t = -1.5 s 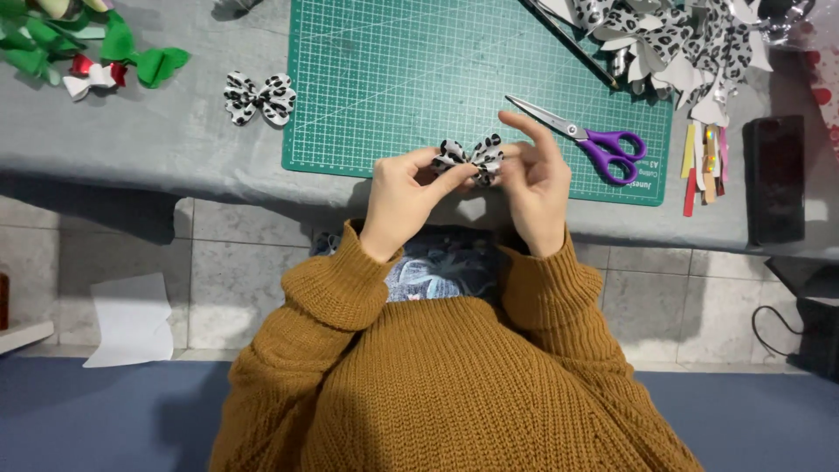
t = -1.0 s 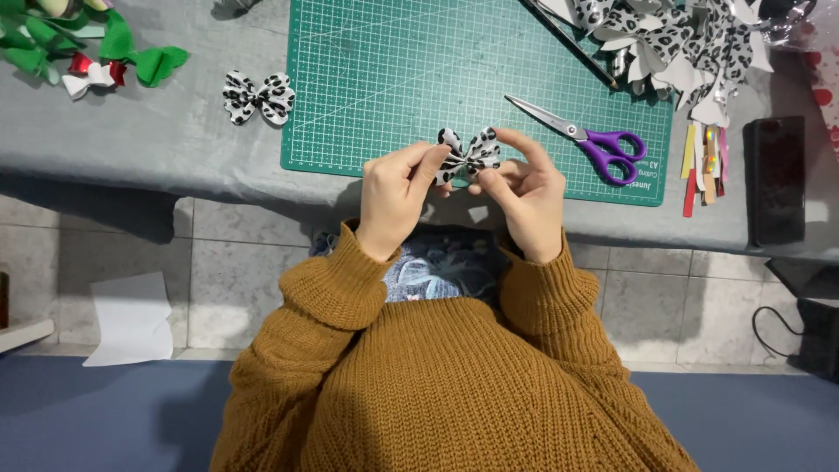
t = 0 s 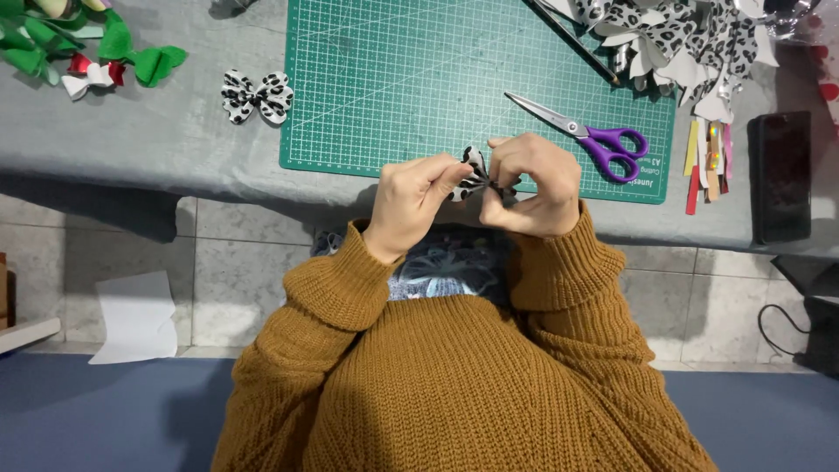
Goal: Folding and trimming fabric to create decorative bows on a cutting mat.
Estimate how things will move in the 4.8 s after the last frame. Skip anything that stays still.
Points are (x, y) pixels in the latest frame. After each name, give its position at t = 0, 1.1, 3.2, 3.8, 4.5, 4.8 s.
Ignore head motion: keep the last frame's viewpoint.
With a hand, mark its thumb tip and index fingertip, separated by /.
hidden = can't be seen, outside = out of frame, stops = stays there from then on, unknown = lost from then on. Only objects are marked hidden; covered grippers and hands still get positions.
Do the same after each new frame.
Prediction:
leopard-print fabric bow: (478, 178) (459, 165) (254, 108) stops
left hand: (466, 170)/(461, 171) (436, 156)/(440, 144) (442, 172)/(442, 160) (444, 161)/(437, 151) (469, 167)/(470, 156) (467, 165)/(464, 160)
right hand: (483, 185)/(501, 177) (483, 184)/(495, 139) unknown

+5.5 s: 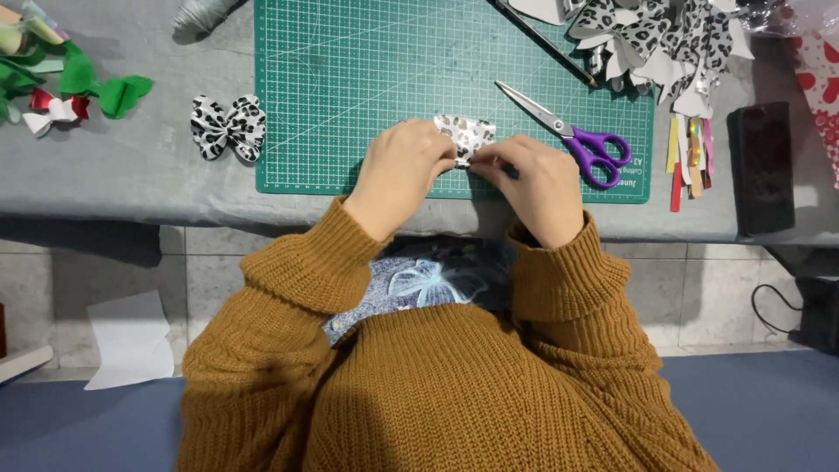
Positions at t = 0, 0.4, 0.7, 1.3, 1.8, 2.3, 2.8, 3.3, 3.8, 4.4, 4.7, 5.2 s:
leopard-print fabric piece with white back: (464, 140) (465, 138) (466, 135) (468, 135) (467, 133) (465, 133) (467, 132) (467, 133) (467, 133) (468, 132) (425, 61) (453, 71)
left hand: (452, 162)/(446, 157) (454, 158)/(446, 148) (455, 153)/(446, 147) (454, 149)/(444, 142) (456, 146)/(450, 135) (457, 138)/(446, 132) (458, 135)/(458, 119) (460, 140)/(450, 129) (457, 132)/(457, 128) (451, 134)/(449, 131) (414, 77)/(416, 70) (447, 86)/(461, 86)
right hand: (478, 168)/(481, 157) (477, 164)/(478, 144) (477, 158)/(481, 143) (482, 152)/(485, 144) (478, 153)/(483, 134) (479, 140)/(486, 130) (481, 141)/(481, 119) (479, 138)/(483, 127) (482, 141)/(487, 130) (473, 82)/(479, 64) (461, 76)/(474, 69) (545, 78)/(537, 77)

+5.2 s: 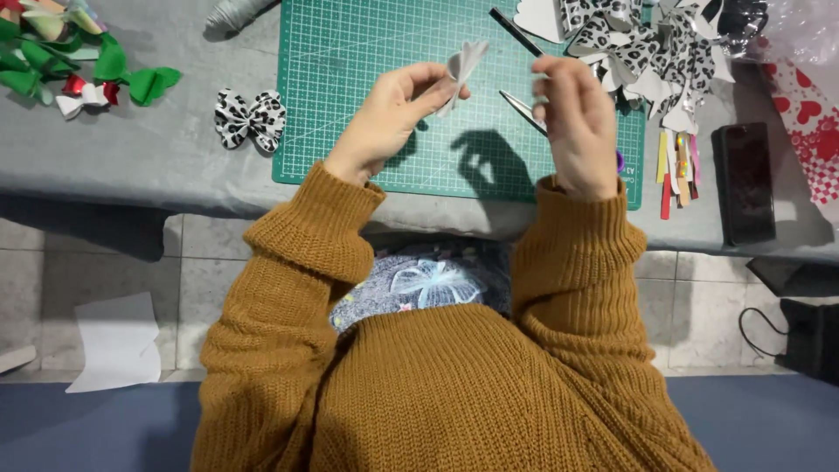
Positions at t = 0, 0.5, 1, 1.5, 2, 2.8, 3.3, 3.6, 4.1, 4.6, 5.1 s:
leopard-print fabric piece with white back: (460, 76) (440, 55) (482, 94) (496, 104) (496, 129) (500, 146) (502, 159) (489, 144) (485, 134) stops
left hand: (454, 90)/(467, 91) (428, 71)/(435, 67) (463, 100)/(462, 89) (474, 113)/(472, 101) (468, 126)/(477, 116) (471, 142)/(480, 128) (470, 151)/(481, 139) (460, 141)/(471, 126) (459, 136)/(466, 122) stops
right hand: (549, 85)/(541, 85) (651, 161)/(644, 168) (652, 202)/(663, 175) (489, 133)/(491, 126) (508, 126)/(513, 126) (509, 108)/(517, 104) (505, 94)/(510, 92) (480, 181)/(486, 180) (478, 169)/(483, 165) (481, 168)/(485, 169) (481, 158)/(486, 158)

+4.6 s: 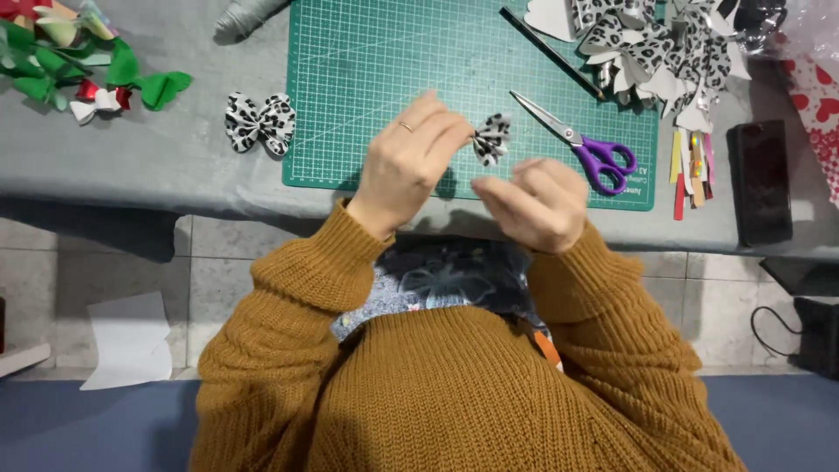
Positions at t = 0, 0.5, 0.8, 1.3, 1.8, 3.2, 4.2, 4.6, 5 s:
leopard-print fabric piece with white back: (484, 138) (486, 135) (498, 144) (495, 149) (482, 111) (478, 166) (466, 160) (467, 160) (464, 169)
left hand: (463, 139)/(466, 126) (464, 134)/(464, 125) (476, 144)/(476, 132) (473, 143)/(478, 133) (463, 121)/(459, 114) (463, 174)/(473, 167) (448, 170)/(449, 163) (462, 163)/(455, 162) (462, 162)/(461, 156)
right hand: (482, 168)/(487, 170) (483, 159)/(488, 159) (497, 127)/(500, 116) (499, 111)/(506, 108) (475, 165)/(488, 163) (490, 149)/(483, 153) (469, 183)/(475, 173) (466, 181)/(469, 171) (473, 164)/(477, 157)

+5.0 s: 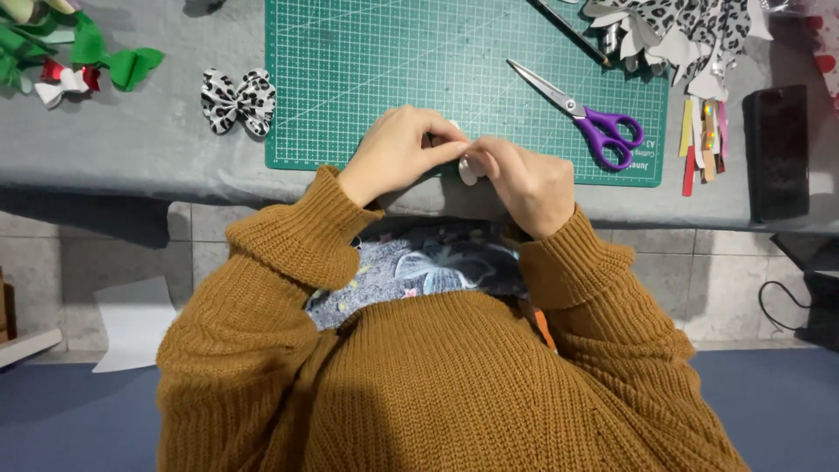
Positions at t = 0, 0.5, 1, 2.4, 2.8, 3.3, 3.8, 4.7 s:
left hand: (465, 149)/(464, 143) (464, 148)/(459, 144) (459, 143)/(453, 142) (464, 145)/(456, 143) (460, 134)/(452, 134) (451, 136)/(446, 132) (473, 146)/(467, 142) (465, 148)/(462, 143)
right hand: (476, 152)/(480, 145) (475, 146)/(497, 113) (473, 147)/(477, 138) (470, 160)/(487, 147) (481, 157)/(492, 152) (472, 171)/(482, 165) (474, 164)/(482, 156) (468, 154)/(493, 125)

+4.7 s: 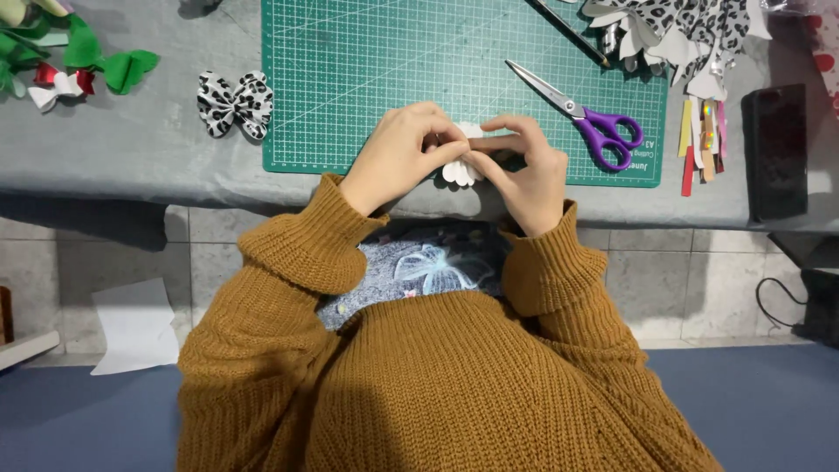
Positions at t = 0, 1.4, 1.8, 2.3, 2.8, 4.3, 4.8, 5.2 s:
purple-handled scissors: (578, 113) (578, 113) (578, 113) (578, 113) (578, 113) (561, 172) (551, 173) (552, 172)
right hand: (467, 155)/(491, 125) (478, 153)/(489, 143) (469, 165)/(482, 152) (480, 159)/(490, 155) (481, 165)/(494, 159) (558, 217)/(581, 172) stops

